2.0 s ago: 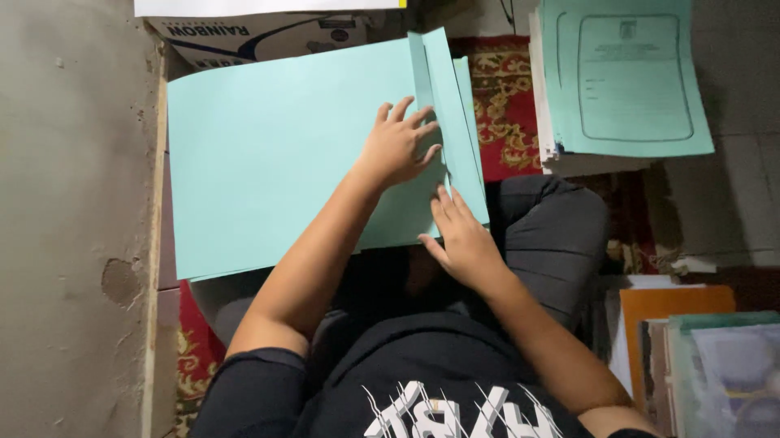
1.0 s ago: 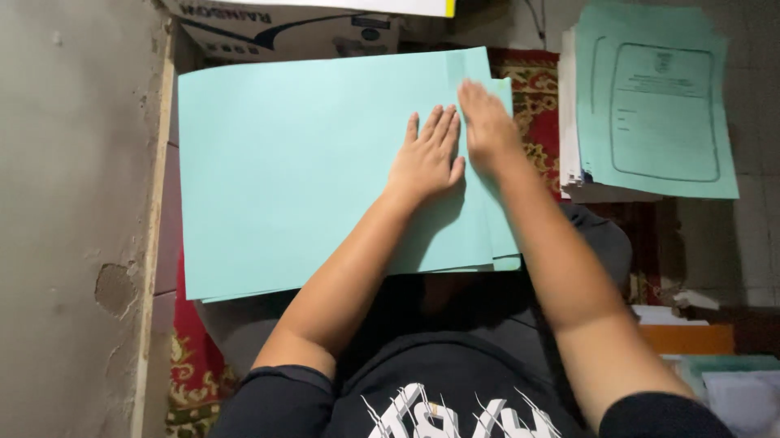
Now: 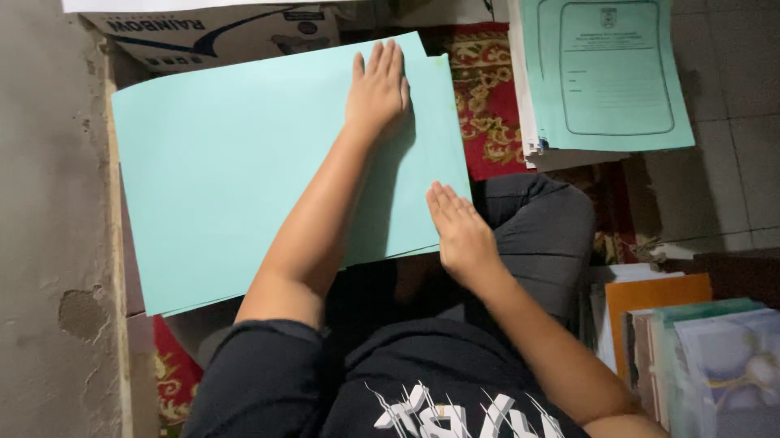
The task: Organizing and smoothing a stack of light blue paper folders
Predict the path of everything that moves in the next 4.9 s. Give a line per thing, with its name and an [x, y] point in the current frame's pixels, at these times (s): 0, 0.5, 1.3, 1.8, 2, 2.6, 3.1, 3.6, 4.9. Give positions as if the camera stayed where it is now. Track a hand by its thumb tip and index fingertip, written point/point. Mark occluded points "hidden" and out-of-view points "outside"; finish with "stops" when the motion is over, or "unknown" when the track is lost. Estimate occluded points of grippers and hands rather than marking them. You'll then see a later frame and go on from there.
light blue paper folder: [283, 170] [281, 169] [286, 171] [294, 164] [350, 163] [334, 184] [350, 157] [356, 156] [352, 162]
left hand: [406, 81]/[397, 45] [408, 132]/[398, 94] [411, 107]/[397, 69] [380, 225]/[392, 190] [332, 231]/[344, 213] [284, 215]/[288, 215] [308, 160]/[305, 139] [313, 106]/[290, 84] [381, 138]/[370, 110]
right hand: [445, 230]/[428, 193] [437, 205]/[420, 173] [459, 273]/[442, 238] [442, 192]/[447, 175] [518, 164]/[520, 159] [398, 298]/[380, 252] [419, 254]/[409, 224] [404, 262]/[410, 215] [417, 254]/[416, 212]

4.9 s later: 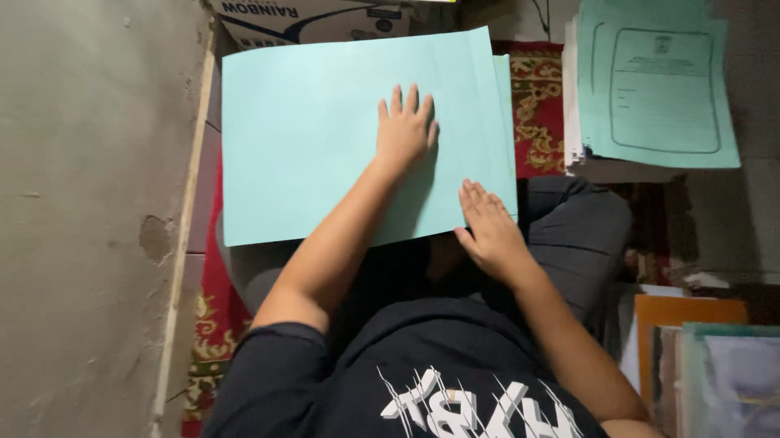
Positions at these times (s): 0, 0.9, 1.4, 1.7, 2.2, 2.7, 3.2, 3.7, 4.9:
light blue paper folder: [408, 140] [407, 149] [397, 141] [407, 142] [408, 144] [405, 142] [403, 138] [407, 139] [675, 99]
left hand: [436, 124]/[430, 98] [407, 96]/[394, 65] [358, 167]/[333, 140] [360, 158]/[329, 132] [360, 157]/[329, 129] [346, 86]/[313, 61] [397, 246]/[365, 195] [380, 221]/[394, 212] [489, 219]/[500, 179]
right hand: [455, 230]/[459, 191] [435, 128]/[436, 92] [442, 153]/[446, 118] [453, 218]/[457, 181] [414, 70]/[422, 38] [444, 193]/[452, 154] [442, 210]/[454, 171] [428, 233]/[430, 199] [632, 171]/[660, 178]

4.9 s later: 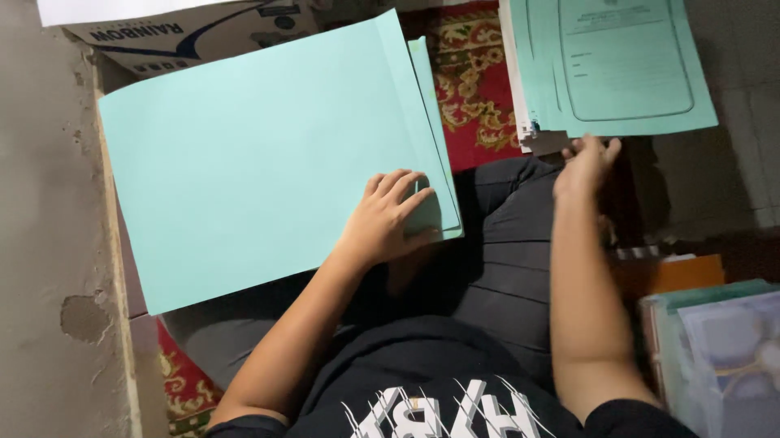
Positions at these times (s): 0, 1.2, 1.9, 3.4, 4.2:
light blue paper folder: [283, 164] [258, 179] [254, 184] [273, 186] [265, 174]
left hand: [429, 234]/[431, 192] [372, 188]/[380, 174] [418, 161]/[425, 143] [396, 126]/[377, 84] [390, 66]/[378, 30]
right hand: [587, 137]/[618, 139] [435, 199]/[425, 169] [411, 220]/[410, 193] [400, 93]/[375, 57] [437, 215]/[420, 177]

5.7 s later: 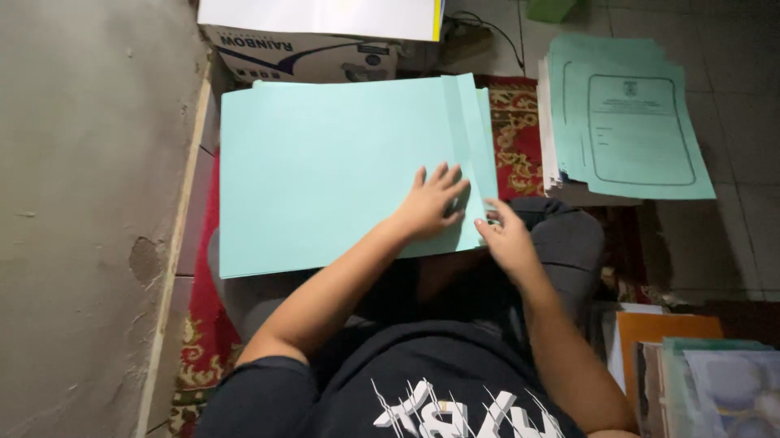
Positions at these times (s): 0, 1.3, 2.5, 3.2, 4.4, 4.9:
light blue paper folder: [347, 174] [394, 172] [398, 180] [402, 181] [396, 169] [393, 169]
left hand: [462, 215]/[469, 181] [344, 219]/[324, 196] [421, 148]/[415, 116] [420, 143]/[411, 116] [365, 211]/[335, 183] [344, 127]/[315, 104]
right hand: [477, 221]/[485, 199] [454, 262]/[452, 218] [431, 131]/[422, 104] [421, 133]/[422, 103] [430, 188]/[438, 154] [438, 228]/[443, 188]

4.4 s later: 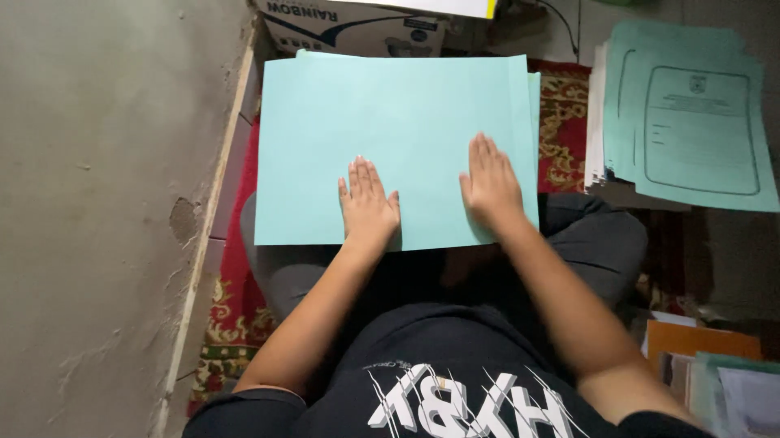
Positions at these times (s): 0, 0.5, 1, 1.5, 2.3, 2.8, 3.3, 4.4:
light blue paper folder: [429, 152] [425, 152] [428, 160] [430, 164] [435, 153] [384, 139] [453, 182] [667, 123]
left hand: [394, 192]/[367, 162] [381, 105]/[353, 79] [383, 97]/[366, 69] [379, 98]/[363, 70] [419, 246]/[426, 200] [367, 216]/[384, 215] [386, 228]/[388, 236] [482, 249]/[519, 206]
right hand: [463, 175]/[475, 140] [466, 216]/[477, 176] [399, 116]/[409, 79] [447, 108]/[467, 80] [467, 225]/[471, 195] [492, 214]/[474, 201] [494, 241]/[494, 210] [667, 198]/[648, 204]

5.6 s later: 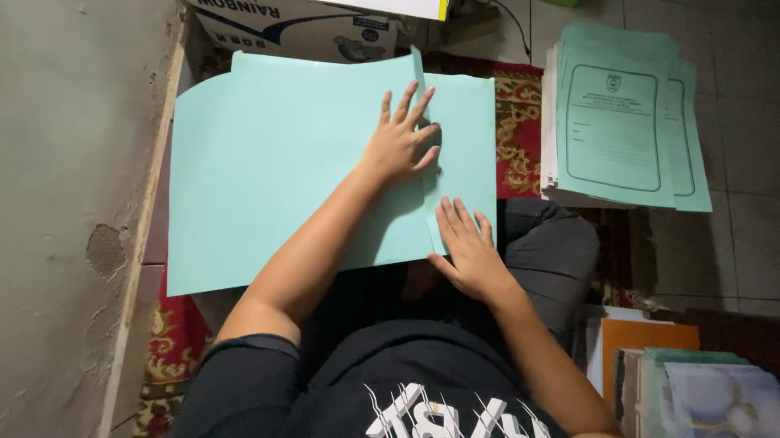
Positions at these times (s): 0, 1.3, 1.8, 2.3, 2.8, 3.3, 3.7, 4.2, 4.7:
light blue paper folder: [305, 173] [308, 184] [310, 183] [309, 181] [308, 181] [307, 176] [310, 184] [337, 177] [381, 169]
left hand: [438, 149]/[438, 128] [423, 142]/[423, 101] [433, 95]/[428, 63] [431, 139]/[428, 104] [435, 104]/[429, 71] [439, 134]/[432, 101] [437, 235]/[451, 203] [399, 318]/[420, 306] [351, 210]/[376, 205]
right hand: [427, 256]/[437, 211] [428, 147]/[426, 114] [444, 247]/[443, 209] [443, 244]/[443, 205] [437, 222]/[445, 183] [441, 246]/[450, 208] [457, 257]/[460, 243] [491, 213]/[494, 204] [441, 240]/[437, 237]

